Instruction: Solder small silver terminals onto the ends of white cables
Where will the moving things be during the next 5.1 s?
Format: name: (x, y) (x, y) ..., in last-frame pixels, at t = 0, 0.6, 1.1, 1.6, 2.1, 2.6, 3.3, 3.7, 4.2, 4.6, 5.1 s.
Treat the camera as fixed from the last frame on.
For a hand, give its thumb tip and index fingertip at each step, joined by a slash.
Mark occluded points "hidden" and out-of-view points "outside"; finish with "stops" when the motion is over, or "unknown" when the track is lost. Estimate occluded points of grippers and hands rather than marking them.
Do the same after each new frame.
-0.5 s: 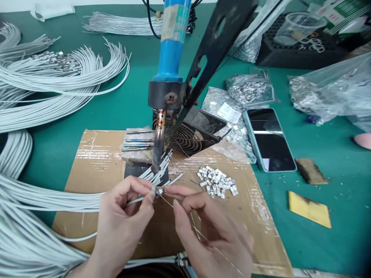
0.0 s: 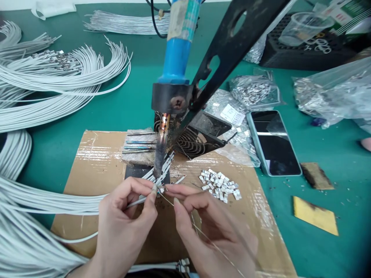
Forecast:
white cable: (136, 202) (136, 201) (135, 201) (132, 192) stops
small silver terminal: (162, 190) (162, 188) (161, 187) (159, 181) stops
thin solder wire: (198, 229) (198, 228) (198, 226) (198, 218) (200, 218) stops
left hand: (158, 194)/(154, 200) (157, 193)/(153, 199) (157, 191)/(152, 197) (152, 180)/(150, 186) (152, 180)/(151, 185) (154, 180)/(152, 188) (152, 182)/(150, 187) (153, 182)/(151, 187) (154, 181)/(151, 188) (153, 182)/(149, 189) (156, 184)/(152, 189)
right hand: (177, 199)/(181, 219) (177, 198)/(180, 218) (176, 196)/(179, 215) (172, 188)/(176, 205) (173, 188)/(176, 204) (173, 187)/(176, 204) (172, 188)/(175, 205) (172, 186)/(175, 206) (172, 184)/(174, 203) stops

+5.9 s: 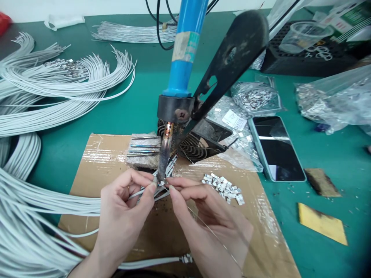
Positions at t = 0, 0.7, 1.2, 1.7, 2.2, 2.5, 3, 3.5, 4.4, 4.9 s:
white cable: (135, 195) (135, 195) (136, 195) (136, 195) (135, 196) (135, 196) (138, 216) (137, 273) hidden hidden
small silver terminal: (162, 184) (161, 184) (162, 184) (162, 184) (161, 185) (161, 185) (166, 205) (181, 253) hidden hidden
thin solder wire: (203, 224) (203, 227) (204, 228) (203, 228) (201, 230) (201, 231) (211, 238) outside (260, 268) (252, 265)
white cable: hidden hidden hidden hidden hidden hidden hidden hidden (115, 240) (130, 262)
left hand: (156, 185)/(155, 193) (156, 184)/(156, 189) (155, 185)/(155, 190) (155, 184)/(156, 189) (152, 183)/(153, 191) (153, 184)/(154, 191) (161, 205)/(155, 215) (163, 256)/(159, 265) (113, 247)/(117, 242) (167, 244)/(167, 243)
right hand: (173, 187)/(175, 204) (172, 190)/(173, 205) (171, 189)/(172, 204) (172, 188)/(172, 202) (171, 189)/(169, 201) (172, 188)/(169, 202) (235, 196)/(221, 201) (288, 230)/(230, 207) (205, 202)/(208, 204) (201, 206)/(203, 209)

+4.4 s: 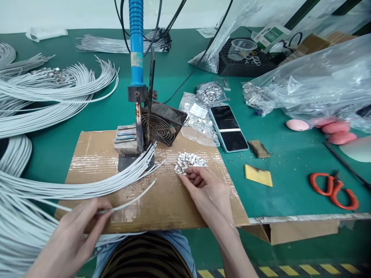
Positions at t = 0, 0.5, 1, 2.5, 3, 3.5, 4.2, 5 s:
thin solder wire: (217, 208) (214, 209) (187, 206) (189, 220) (234, 221) hidden hidden outside
white cable: (110, 210) (123, 217) (124, 214) (130, 219) (142, 233) (109, 216) (103, 262) (111, 254)
small silver terminal: hidden (179, 179) (158, 204) (157, 206) (182, 185) (187, 187) stops
red-handled scissors: (334, 187) (334, 187) (334, 187) (334, 187) (334, 187) (322, 193) outside outside
left hand: (109, 215)/(112, 212) (150, 200)/(152, 203) (149, 198)/(144, 210) (149, 206)/(148, 216) (165, 237)/(159, 237) (127, 194)/(136, 199) (128, 241)/(130, 256) (133, 236)/(141, 246)
right hand: (181, 174)/(184, 175) (178, 177)/(181, 181) (157, 194)/(153, 196) (154, 204)/(145, 202) (191, 184)/(189, 183) (324, 159)/(335, 163) (153, 243)/(176, 264) (164, 231)/(186, 260)

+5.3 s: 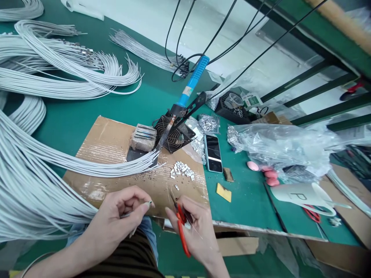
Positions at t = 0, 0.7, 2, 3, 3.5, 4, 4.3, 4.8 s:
thin solder wire: (198, 234) hidden hidden (179, 202) (184, 207) (174, 207) (186, 202) (172, 202)
white cable: (128, 215) (129, 214) (134, 198) (136, 197) (135, 202) (135, 199) (138, 196) (139, 198)
red-handled scissors: (181, 222) (169, 228) (254, 199) stops
left hand: (150, 201)/(149, 210) (151, 202)/(151, 210) (155, 184)/(146, 195) (157, 190)/(145, 199) (152, 196)/(144, 206) (152, 185)/(149, 194) (156, 189)/(150, 192) (157, 193)/(150, 196)
right hand: (167, 205)/(187, 223) (158, 217)/(178, 227) (254, 196)/(248, 193) (156, 193)/(154, 193) (158, 196)/(155, 204) (156, 192)/(154, 193) (166, 182)/(159, 193) (165, 186)/(165, 199)

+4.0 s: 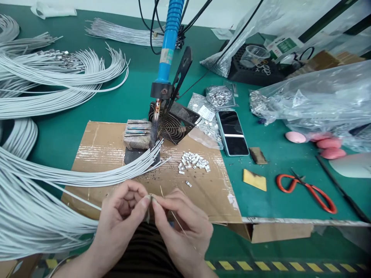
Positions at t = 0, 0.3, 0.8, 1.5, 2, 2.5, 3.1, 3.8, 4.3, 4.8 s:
thin solder wire: (177, 221) (193, 211) (175, 213) (217, 210) (189, 203) (181, 213) (192, 203) (191, 201) (192, 198) (190, 197)
white cable: (129, 214) (131, 210) (134, 211) (131, 197) (133, 197) (138, 200) (132, 194) (135, 194) (135, 195) (137, 193)
small silver terminal: (189, 184) (189, 184) (189, 184) (183, 183) (154, 192) (154, 196) (161, 190) (158, 191) (162, 187) (157, 191)
left hand: (148, 194)/(147, 204) (153, 198)/(147, 203) (156, 201)/(149, 206) (154, 187)/(146, 193) (153, 187)/(149, 193) (159, 185)/(152, 196) (155, 187)/(146, 191) (157, 189)/(148, 193) stops
right hand: (154, 202)/(147, 206) (164, 187)/(158, 202) (165, 192)/(165, 209) (182, 182)/(182, 183) (158, 188)/(150, 188) (154, 191)/(149, 195) (161, 189)/(159, 187) (160, 187)/(157, 189) (164, 182)/(161, 185) (158, 183)/(155, 180)

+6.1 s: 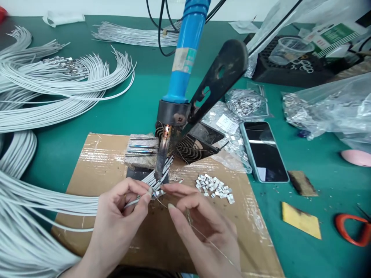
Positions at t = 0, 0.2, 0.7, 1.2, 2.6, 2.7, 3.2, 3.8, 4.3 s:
thin solder wire: (200, 233) (200, 230) (200, 226) (202, 222) stops
white cable: (132, 203) (133, 199) (134, 198) (134, 192) stops
small silver terminal: (159, 192) (160, 190) (159, 185) (159, 183) stops
left hand: (155, 195)/(149, 203) (156, 191)/(150, 200) (152, 187)/(151, 195) (153, 183)/(152, 189) (152, 181)/(151, 188) (153, 182)/(152, 188) (153, 182)/(152, 188) (154, 181)/(153, 187) (154, 183)/(151, 189)
right hand: (171, 204)/(176, 221) (171, 200)/(176, 216) (171, 196)/(175, 213) (171, 191)/(177, 207) (170, 191)/(175, 207) (170, 191)/(174, 207) (170, 190)/(174, 205) stops

